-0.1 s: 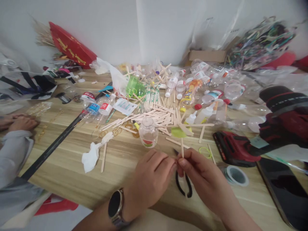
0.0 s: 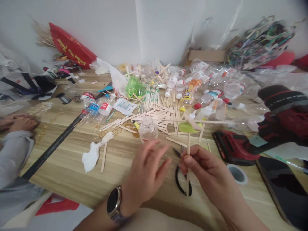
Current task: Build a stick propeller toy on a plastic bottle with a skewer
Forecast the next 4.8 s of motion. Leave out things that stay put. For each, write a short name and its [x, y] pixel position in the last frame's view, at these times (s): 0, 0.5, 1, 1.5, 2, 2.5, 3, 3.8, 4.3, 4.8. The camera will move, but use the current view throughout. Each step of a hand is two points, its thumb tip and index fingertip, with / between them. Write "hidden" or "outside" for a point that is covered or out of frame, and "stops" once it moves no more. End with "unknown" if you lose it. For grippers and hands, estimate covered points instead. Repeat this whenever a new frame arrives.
wooden stick propeller with green bottle cap: [188, 159] [210, 151] [196, 153] [192, 148] [194, 141] [179, 145] [175, 130] [166, 161] [166, 161] [171, 163]
clear plastic bottle with green grape label: [148, 131] [145, 141] [118, 191] stops
thin clear string: [171, 160] [176, 163] [170, 179] [170, 182] [161, 187] [162, 187] [165, 189] [162, 185] [162, 184] [162, 189]
left hand: [165, 158]/[167, 145] [151, 147]/[147, 120] [132, 191]/[139, 163] [164, 155]/[167, 153] [167, 149]/[166, 155] [168, 152]/[165, 158] [168, 174]/[165, 180] [166, 155]/[162, 161] [162, 149]/[158, 154] [161, 152]/[165, 148]
right hand: [182, 154]/[182, 164] [206, 145]/[203, 149] [191, 149]/[191, 152] [187, 144]/[188, 148] [190, 138]/[192, 143] [175, 143]/[179, 150] [171, 126]/[173, 134] [171, 148]/[168, 157] [172, 148]/[171, 156] [169, 149]/[168, 153]

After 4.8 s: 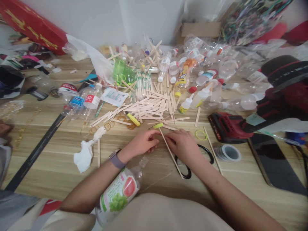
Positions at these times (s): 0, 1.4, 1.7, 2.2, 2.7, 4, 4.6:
wooden stick propeller with green bottle cap: [170, 151] [160, 158] stops
thin clear string: [163, 176] [153, 184] [151, 185] [149, 185] [148, 184] [154, 182] [152, 183]
left hand: [159, 142]/[163, 136] [160, 154]/[158, 155] [161, 154]/[157, 156] [162, 154]/[158, 155] [153, 150]/[153, 154] [159, 152]/[158, 154] [156, 156]/[157, 158]
right hand: [167, 137]/[166, 141] [160, 154]/[160, 158] [165, 154]/[163, 155] [158, 158]/[157, 162] [171, 154]/[172, 159] [165, 148]/[165, 152] [163, 156]/[163, 157]

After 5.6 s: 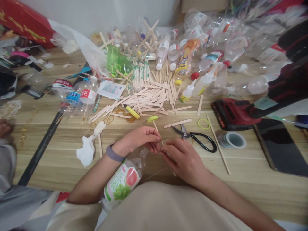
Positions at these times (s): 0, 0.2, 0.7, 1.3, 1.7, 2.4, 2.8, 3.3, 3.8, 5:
wooden stick propeller with green bottle cap: [163, 145] [164, 144] [165, 147] [165, 147] [164, 147] [162, 149] [162, 149] [163, 147] [164, 146] [171, 148]
thin clear string: [155, 173] [155, 173] [157, 172] [158, 170] [157, 171] [155, 171] [155, 172] [155, 173] [156, 171] [164, 171]
left hand: [165, 140]/[160, 141] [166, 141]/[160, 141] [165, 140]/[160, 142] [160, 142]/[157, 143] [161, 142]/[160, 144] [165, 142]/[160, 144] [165, 141]/[159, 143] [163, 140]/[159, 141] [161, 145]/[159, 147] [156, 147]/[159, 150]
right hand: [163, 151]/[161, 152] [166, 151]/[160, 149] [170, 148]/[168, 149] [170, 137]/[166, 134] [164, 137]/[162, 139] [160, 153]/[161, 152] [160, 155]/[162, 158] [160, 151]/[164, 155] [168, 144]/[168, 148] [167, 135]/[169, 140]

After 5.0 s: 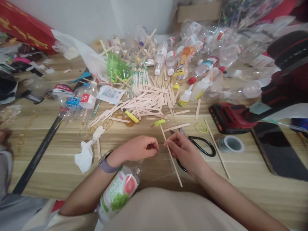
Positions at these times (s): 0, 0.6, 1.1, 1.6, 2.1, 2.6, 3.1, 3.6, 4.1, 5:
wooden stick propeller with green bottle cap: [170, 153] [169, 146] [168, 147] [166, 148] [164, 149] [164, 147] [168, 151] [170, 153] [172, 151] [169, 150]
thin clear string: [163, 176] [159, 177] [158, 178] [160, 179] [167, 172] [167, 177] [168, 184] [164, 177] [165, 174] [163, 177]
left hand: [155, 152]/[157, 155] [165, 141]/[170, 139] [165, 141]/[170, 140] [165, 141]/[168, 139] [165, 141]/[164, 145] [166, 139]/[164, 142] [168, 140]/[165, 145] [171, 141]/[165, 147] [170, 142]/[162, 146] [168, 138]/[170, 141]
right hand: [165, 139]/[167, 144] [166, 136]/[170, 141] [165, 137]/[168, 141] [164, 137]/[168, 141] [166, 138]/[170, 143] [166, 140]/[171, 146] [171, 139]/[173, 145] [171, 139]/[175, 145] [171, 138]/[176, 144] [165, 140]/[170, 146]

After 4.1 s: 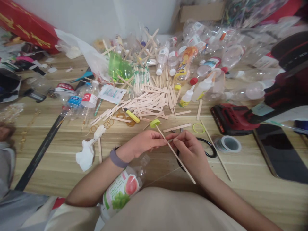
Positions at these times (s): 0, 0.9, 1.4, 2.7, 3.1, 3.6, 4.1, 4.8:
wooden stick propeller with green bottle cap: [173, 151] [170, 151] [170, 152] [167, 141] [166, 149] [167, 153] [167, 153] [168, 155]
thin clear string: [166, 175] [164, 177] [164, 178] [156, 169] [155, 168] [157, 168] stops
left hand: [171, 142]/[162, 147] [169, 138]/[171, 141] [169, 140]/[166, 144] unknown
right hand: [172, 139]/[177, 144] [166, 140]/[171, 146] [164, 145]/[164, 147] [166, 150]/[166, 156] [172, 148]/[171, 155] [175, 143]/[173, 144] [169, 145]/[168, 150] [171, 146]/[170, 150]

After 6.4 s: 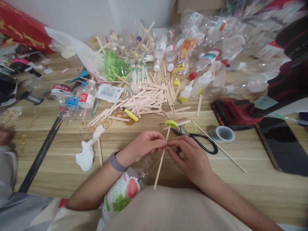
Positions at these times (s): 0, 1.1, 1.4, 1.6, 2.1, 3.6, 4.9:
wooden stick propeller with green bottle cap: [163, 155] [167, 154] [170, 154] [171, 155] [174, 158] [178, 161] [174, 158]
thin clear string: [155, 165] [160, 162] [161, 161] [160, 162] [161, 164] [160, 167] [160, 167]
left hand: [168, 143]/[164, 146] [166, 139]/[163, 143] [167, 142]/[167, 146] [164, 143]/[167, 147] [165, 144]/[169, 149] [165, 143]/[171, 149] [160, 142]/[169, 147]
right hand: [169, 146]/[168, 148] [179, 146]/[181, 153] [178, 138]/[181, 145] [175, 135]/[176, 144] [173, 136]/[177, 145] [173, 134]/[179, 141] [171, 135]/[176, 143]

